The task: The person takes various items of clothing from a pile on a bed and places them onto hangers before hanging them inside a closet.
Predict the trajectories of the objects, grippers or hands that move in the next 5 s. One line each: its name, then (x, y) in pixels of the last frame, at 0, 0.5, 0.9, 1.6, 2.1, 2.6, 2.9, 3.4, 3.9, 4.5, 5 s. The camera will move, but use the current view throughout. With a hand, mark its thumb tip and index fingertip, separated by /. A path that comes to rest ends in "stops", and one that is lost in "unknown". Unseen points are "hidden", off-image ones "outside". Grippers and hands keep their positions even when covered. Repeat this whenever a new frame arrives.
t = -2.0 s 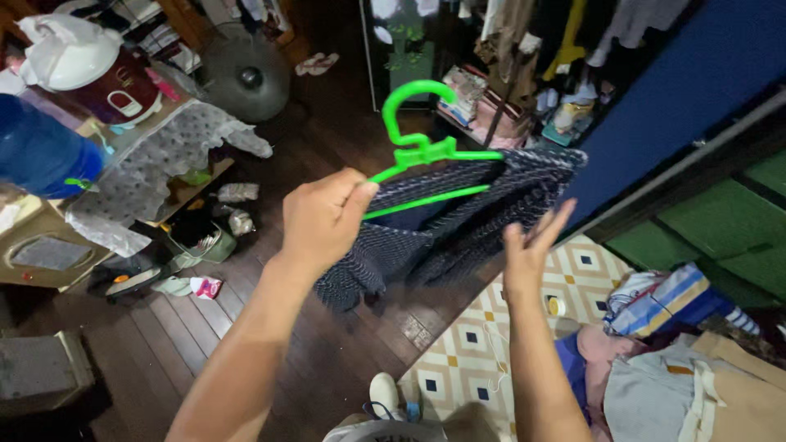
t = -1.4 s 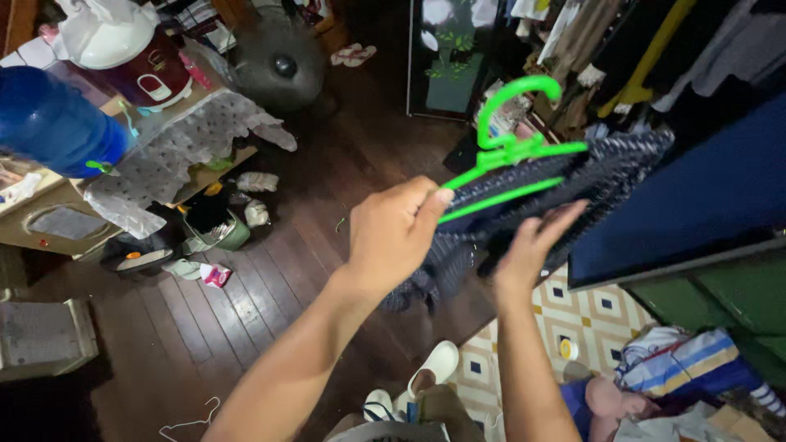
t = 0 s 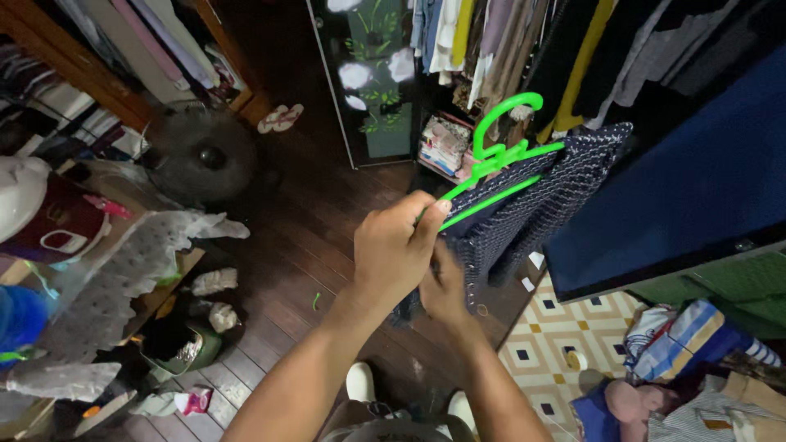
navy patterned cardigan on a green hanger: (516, 209) (519, 201) (531, 216) (462, 274) (435, 208) (411, 198) (391, 219) (464, 209) (556, 159) (552, 174) (528, 139)
left hand: (446, 205)/(438, 213) (449, 198)/(439, 205) (471, 214)/(463, 222) (435, 234)/(420, 238) (354, 165)/(350, 170) (351, 155)/(342, 157) (367, 169)/(354, 169) (366, 198)/(363, 198) (388, 159)/(384, 142) (438, 201)/(436, 192) (432, 99)/(446, 66)
right hand: (416, 262)/(417, 240) (408, 263)/(411, 234) (528, 235)/(551, 213) (537, 248)/(550, 234) (474, 262)/(479, 250) (490, 215)/(512, 201) (469, 211)/(490, 189) (567, 154)/(582, 153) (687, 120)/(702, 125) (714, 98)/(728, 106) (645, 82)/(662, 81)

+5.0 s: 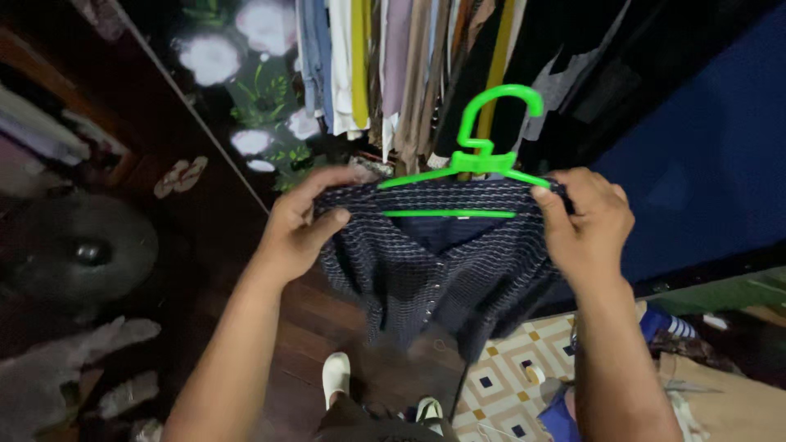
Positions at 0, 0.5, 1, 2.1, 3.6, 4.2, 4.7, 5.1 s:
navy patterned cardigan on a green hanger: (442, 252) (429, 201) (459, 222) (518, 114) (599, 21) (589, 36) (587, 40) (504, 95)
left hand: (336, 219)/(343, 183) (310, 202)/(314, 179) (366, 136)/(364, 121) (530, 36)/(523, 41) outside outside outside outside
right hand: (537, 186)/(551, 183) (508, 145)/(521, 145) (522, 142)/(535, 142) (540, 176)/(565, 135) outside outside outside outside

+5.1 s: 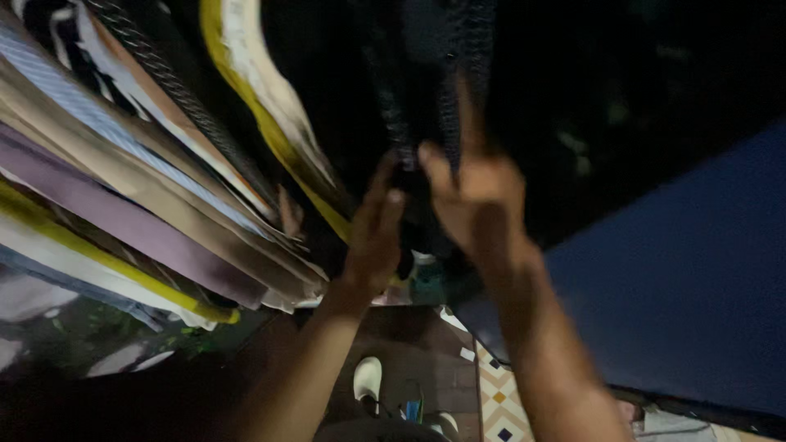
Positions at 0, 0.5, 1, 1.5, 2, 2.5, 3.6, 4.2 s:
left hand: (395, 190)/(394, 152) (401, 311)/(402, 271) (384, 383)/(389, 341) outside outside outside outside outside
right hand: (428, 143)/(471, 70) (465, 328)/(500, 286) (472, 421)/(510, 384) outside outside outside outside outside

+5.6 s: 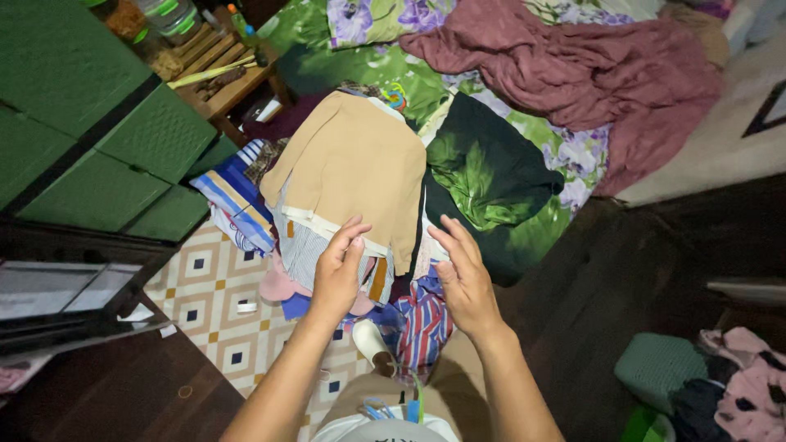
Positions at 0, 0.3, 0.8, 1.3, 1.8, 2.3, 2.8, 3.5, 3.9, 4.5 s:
beige white-collared blouse on a blue hanger: (350, 169) (350, 169) (350, 169) (350, 169) (350, 169) (307, 187) (325, 181) (349, 165) (323, 146) (363, 248)
left hand: (360, 240)/(369, 228) (371, 182)/(376, 173) (396, 108)/(393, 101) (410, 106)/(400, 101) (407, 112)/(395, 100) (389, 114)/(376, 88) (383, 108)/(380, 104) (373, 122)/(369, 110) (392, 137)/(362, 128) (353, 256)/(352, 233)
right hand: (438, 260)/(433, 229) (432, 183)/(427, 160) (439, 82)/(429, 72) (435, 59)/(428, 53) (428, 70)/(422, 61) (413, 91)/(408, 79) (421, 105)/(418, 92) (405, 163)/(400, 151) (391, 174)/(387, 148) (417, 188)/(397, 159)

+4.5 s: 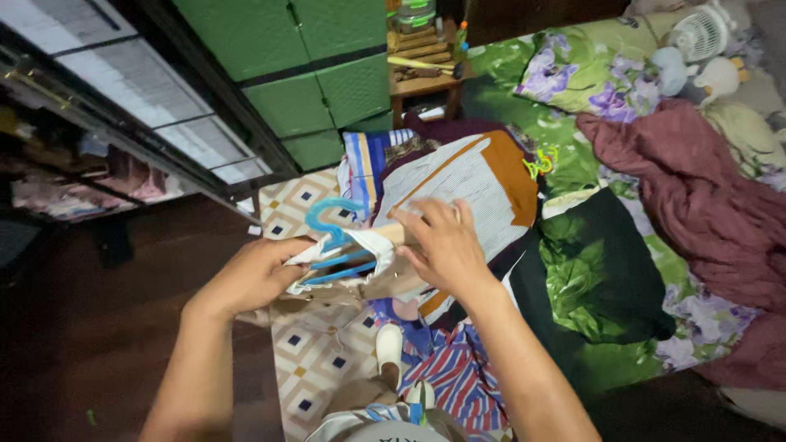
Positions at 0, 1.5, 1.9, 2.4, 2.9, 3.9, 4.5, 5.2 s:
beige white-collared blouse on a blue hanger: (350, 264) outside outside outside outside outside outside outside
left hand: (302, 272)/(320, 250) outside outside outside outside outside outside outside
right hand: (405, 252)/(399, 214) (162, 428)/(134, 416) (153, 379)/(182, 323) outside outside/(123, 435) outside outside outside

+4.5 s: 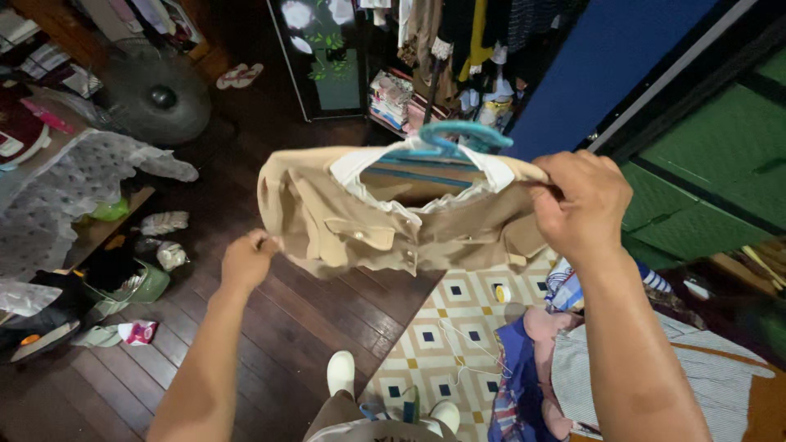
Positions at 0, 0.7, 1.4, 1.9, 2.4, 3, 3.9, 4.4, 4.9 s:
beige white-collared blouse on a blue hanger: (405, 221) (425, 244) (334, 200) (299, 129) (340, 52) outside outside outside outside
left hand: (272, 241)/(272, 236) (345, 232)/(346, 217) (251, 175)/(245, 169) (216, 118)/(210, 111) (268, 52)/(263, 45) outside outside unknown
right hand: (532, 184)/(537, 173) (524, 207)/(527, 195) (429, 157)/(446, 140) (408, 138)/(446, 95) (420, 102)/(444, 61) (438, 27)/outside outside outside outside

